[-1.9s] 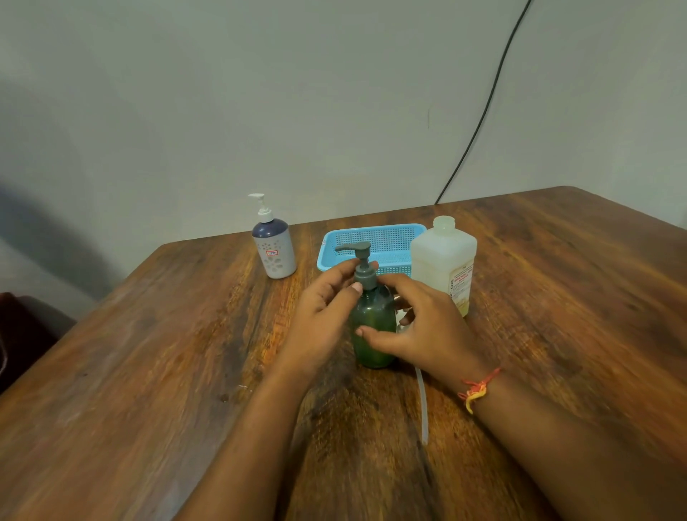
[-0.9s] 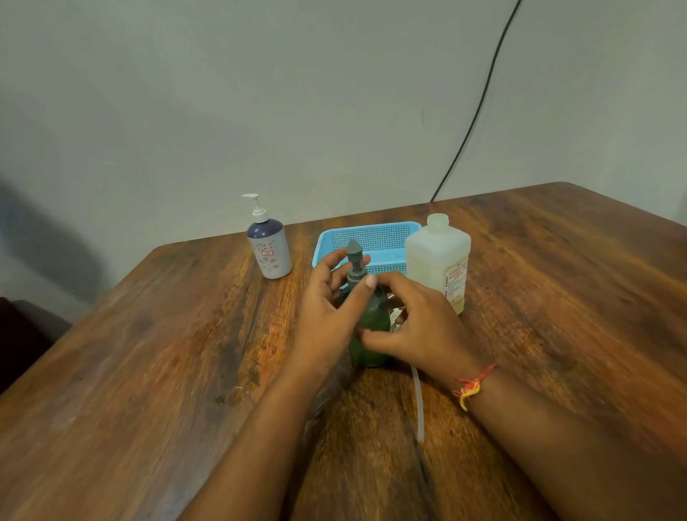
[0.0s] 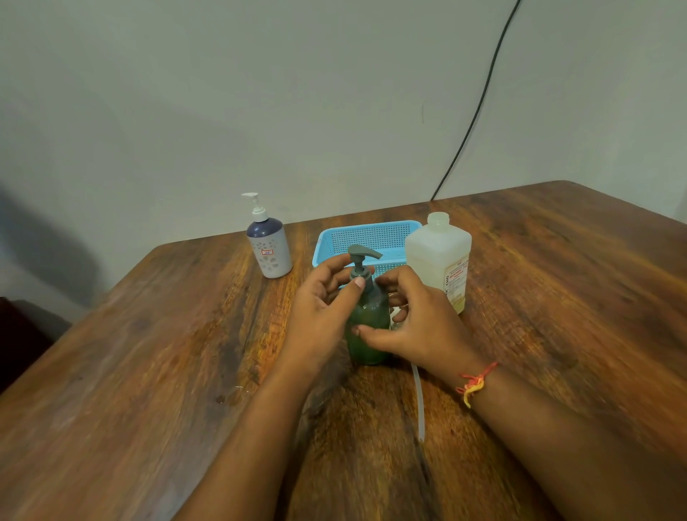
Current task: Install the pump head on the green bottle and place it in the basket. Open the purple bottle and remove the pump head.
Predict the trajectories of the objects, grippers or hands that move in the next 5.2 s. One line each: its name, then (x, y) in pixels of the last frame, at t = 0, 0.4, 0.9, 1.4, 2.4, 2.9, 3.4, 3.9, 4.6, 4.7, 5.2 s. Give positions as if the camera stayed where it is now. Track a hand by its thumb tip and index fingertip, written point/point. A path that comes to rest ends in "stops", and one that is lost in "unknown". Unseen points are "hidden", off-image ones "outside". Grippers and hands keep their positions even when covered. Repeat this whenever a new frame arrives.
green bottle: (369, 321) (370, 322) (372, 318) (378, 309) (365, 234) (352, 248) (342, 246) stops
dark green pump head: (359, 261) (357, 262) (357, 256) (353, 245) (347, 184) (340, 208) stops
purple bottle with white label: (269, 248) (269, 248) (269, 248) (269, 248) (269, 248) (269, 248) (269, 248) (267, 249) (327, 290) (333, 295) (342, 309)
white pump head: (259, 212) (259, 212) (259, 212) (259, 212) (259, 212) (259, 212) (259, 212) (258, 213) (311, 235) (322, 240) (323, 258)
left hand: (358, 281)/(356, 255) (368, 282)/(366, 270) (364, 284)/(367, 266) (375, 285)/(354, 254) (369, 216)/(345, 205) (356, 241)/(329, 229) (289, 255)/(251, 253) (281, 255)/(258, 251) (323, 296)/(327, 278) (321, 282)/(324, 266) (329, 260)/(339, 250)
right hand: (353, 329)/(377, 279) (354, 328)/(375, 280) (357, 321)/(371, 274) (369, 304)/(383, 252) (415, 273)/(433, 243) (396, 278)/(406, 252) (314, 311)/(323, 297) (327, 302)/(332, 289) (325, 308)/(343, 251) (327, 314)/(344, 252) (329, 323)/(341, 259)

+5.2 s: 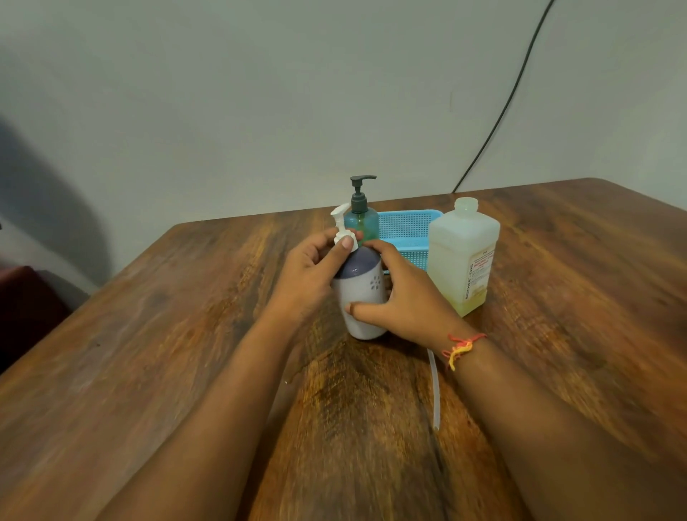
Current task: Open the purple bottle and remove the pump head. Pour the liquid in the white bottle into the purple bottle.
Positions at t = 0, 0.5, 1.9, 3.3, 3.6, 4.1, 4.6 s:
white pump head: (345, 237) (358, 243) (363, 242) (259, 215) (311, 270) (325, 287) (321, 289)
left hand: (350, 240)/(361, 232) (371, 247)/(362, 242) (375, 254)/(360, 230) (255, 213)/(261, 214) (316, 266)/(310, 273) (330, 287)/(325, 285) (323, 285)/(312, 270)
right hand: (346, 306)/(361, 242) (346, 313)/(371, 254) (350, 314)/(376, 255) (348, 315)/(370, 254) (351, 313)/(371, 250) (350, 287)/(376, 225) (438, 214)/(491, 192)

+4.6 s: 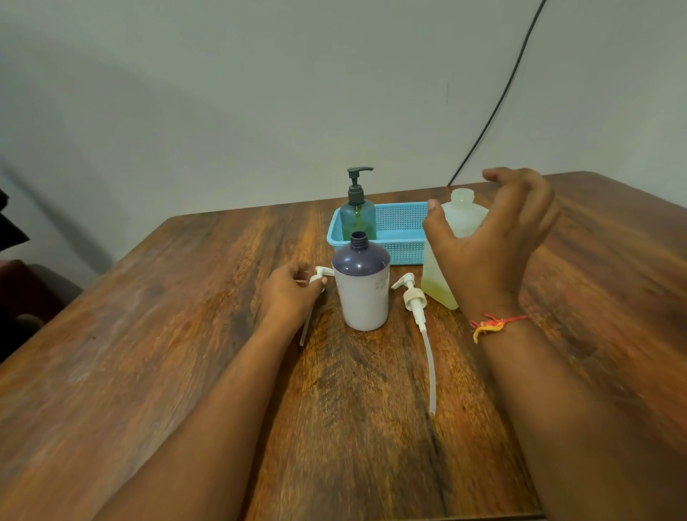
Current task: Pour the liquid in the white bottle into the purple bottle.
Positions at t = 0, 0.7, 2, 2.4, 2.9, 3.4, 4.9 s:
white pump head: (318, 280) (330, 274) hidden hidden hidden hidden hidden
translucent white square bottle: (451, 247) (438, 248) (433, 221) (439, 214) (437, 214) (440, 209) (444, 199)
left hand: (320, 276)/(309, 261) (374, 280)/(348, 241) (376, 289)/(357, 244) (378, 288)/(355, 239) (378, 287)/(355, 239) (378, 288)/(358, 242) (383, 288)/(361, 241)
right hand: (435, 204)/(486, 183) (413, 244)/(461, 207) (416, 245)/(419, 188) (431, 244)/(416, 185) (428, 243)/(415, 184) (434, 242)/(412, 183) (438, 235)/(410, 181)

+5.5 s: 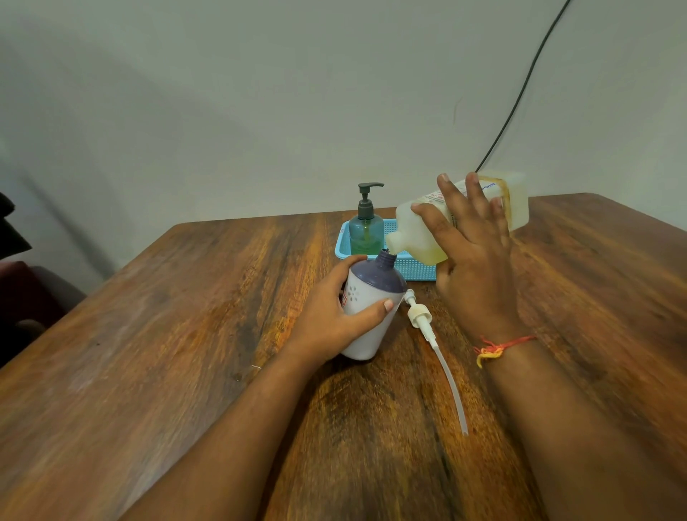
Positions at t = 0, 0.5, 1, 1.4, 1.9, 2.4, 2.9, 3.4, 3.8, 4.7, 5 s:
translucent white square bottle: (458, 216) (459, 214) (459, 209) (458, 206) (454, 202) (452, 195) (443, 186) (426, 177) (431, 195) (454, 273) (462, 261)
left hand: (389, 304)/(372, 259) (392, 305)/(373, 257) (390, 304)/(372, 258) (390, 305)/(370, 259) (390, 303)/(372, 257) (391, 301)/(371, 258) (389, 298)/(369, 258) (390, 298)/(367, 257) (388, 299)/(369, 258) (395, 302)/(365, 255) (350, 259)/(357, 252)
right hand: (450, 249)/(424, 198) (445, 244)/(422, 198) (448, 240)/(422, 195) (448, 239)/(420, 196) (444, 238)/(414, 196) (439, 229)/(408, 197) (434, 223)/(402, 196) (435, 215)/(391, 195) (453, 227)/(405, 191) (436, 274)/(486, 231) (451, 251)/(500, 229)

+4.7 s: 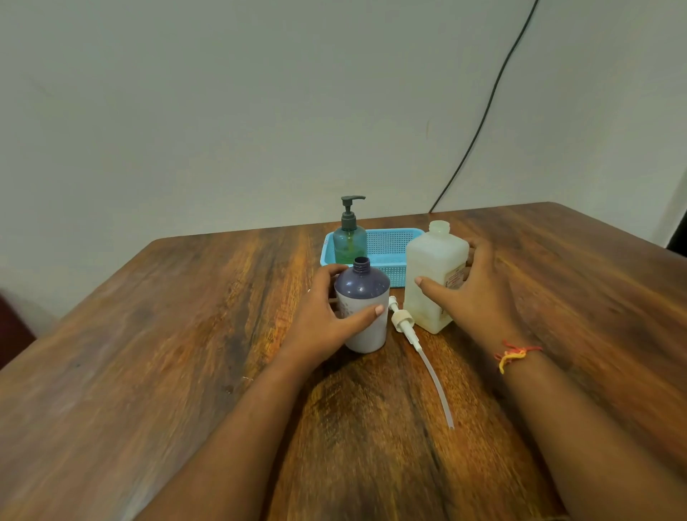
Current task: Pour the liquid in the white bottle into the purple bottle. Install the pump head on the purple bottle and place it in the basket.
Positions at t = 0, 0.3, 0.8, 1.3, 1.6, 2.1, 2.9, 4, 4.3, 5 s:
white pump head: hidden hidden (312, 307) (271, 227) (251, 204) (312, 197) (349, 235) (360, 258) stops
left hand: (382, 308)/(351, 265) (338, 269)/(344, 263) (321, 309)/(307, 307) (282, 239)/(276, 233) (271, 213)/(267, 202) (329, 211)/(324, 201) (356, 250)/(349, 236) (371, 269)/(355, 256) (361, 269)/(359, 253) (369, 264)/(347, 234)
right hand: (418, 280)/(461, 240) (431, 258)/(474, 237) (346, 295)/(378, 257) (347, 305)/(366, 262) (347, 308)/(366, 262) (346, 310)/(365, 261) (347, 308)/(363, 263) stops

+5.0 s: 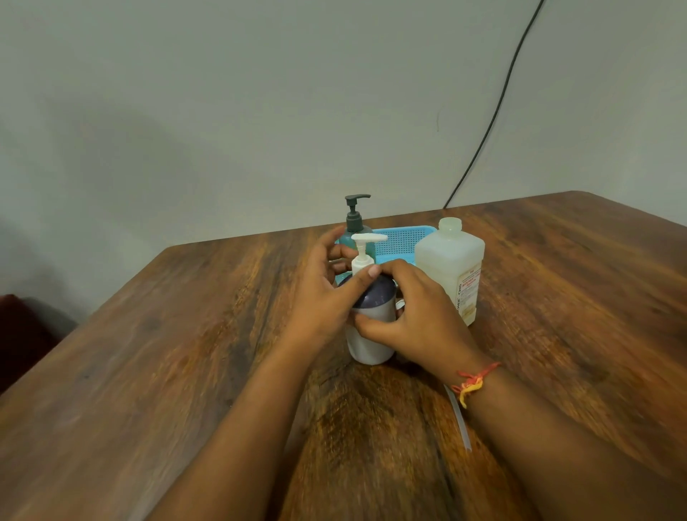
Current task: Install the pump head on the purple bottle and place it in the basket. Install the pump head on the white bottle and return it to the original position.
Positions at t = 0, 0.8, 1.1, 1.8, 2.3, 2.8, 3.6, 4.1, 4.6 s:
purple bottle with white label: (371, 317) (370, 316) (371, 316) (371, 316) (369, 318) (366, 259) (417, 216) (418, 227) (415, 231)
white pump head: (363, 262) (362, 262) (364, 264) (363, 262) (363, 266) (346, 207) (416, 182) (417, 202) (420, 201)
left hand: (372, 267)/(349, 235) (378, 267)/(350, 236) (362, 272)/(348, 244) (371, 272)/(360, 246) (375, 299)/(363, 261) (383, 246)/(353, 208) (439, 213)/(414, 193) (431, 232)/(415, 215) (396, 257)/(394, 249)
right hand: (352, 313)/(370, 270) (350, 315)/(372, 271) (349, 315)/(372, 270) (351, 314)/(373, 267) (397, 266)/(411, 260) (447, 233)/(480, 222) (511, 216)/(481, 236) (498, 222)/(473, 236) (489, 219)/(467, 232)

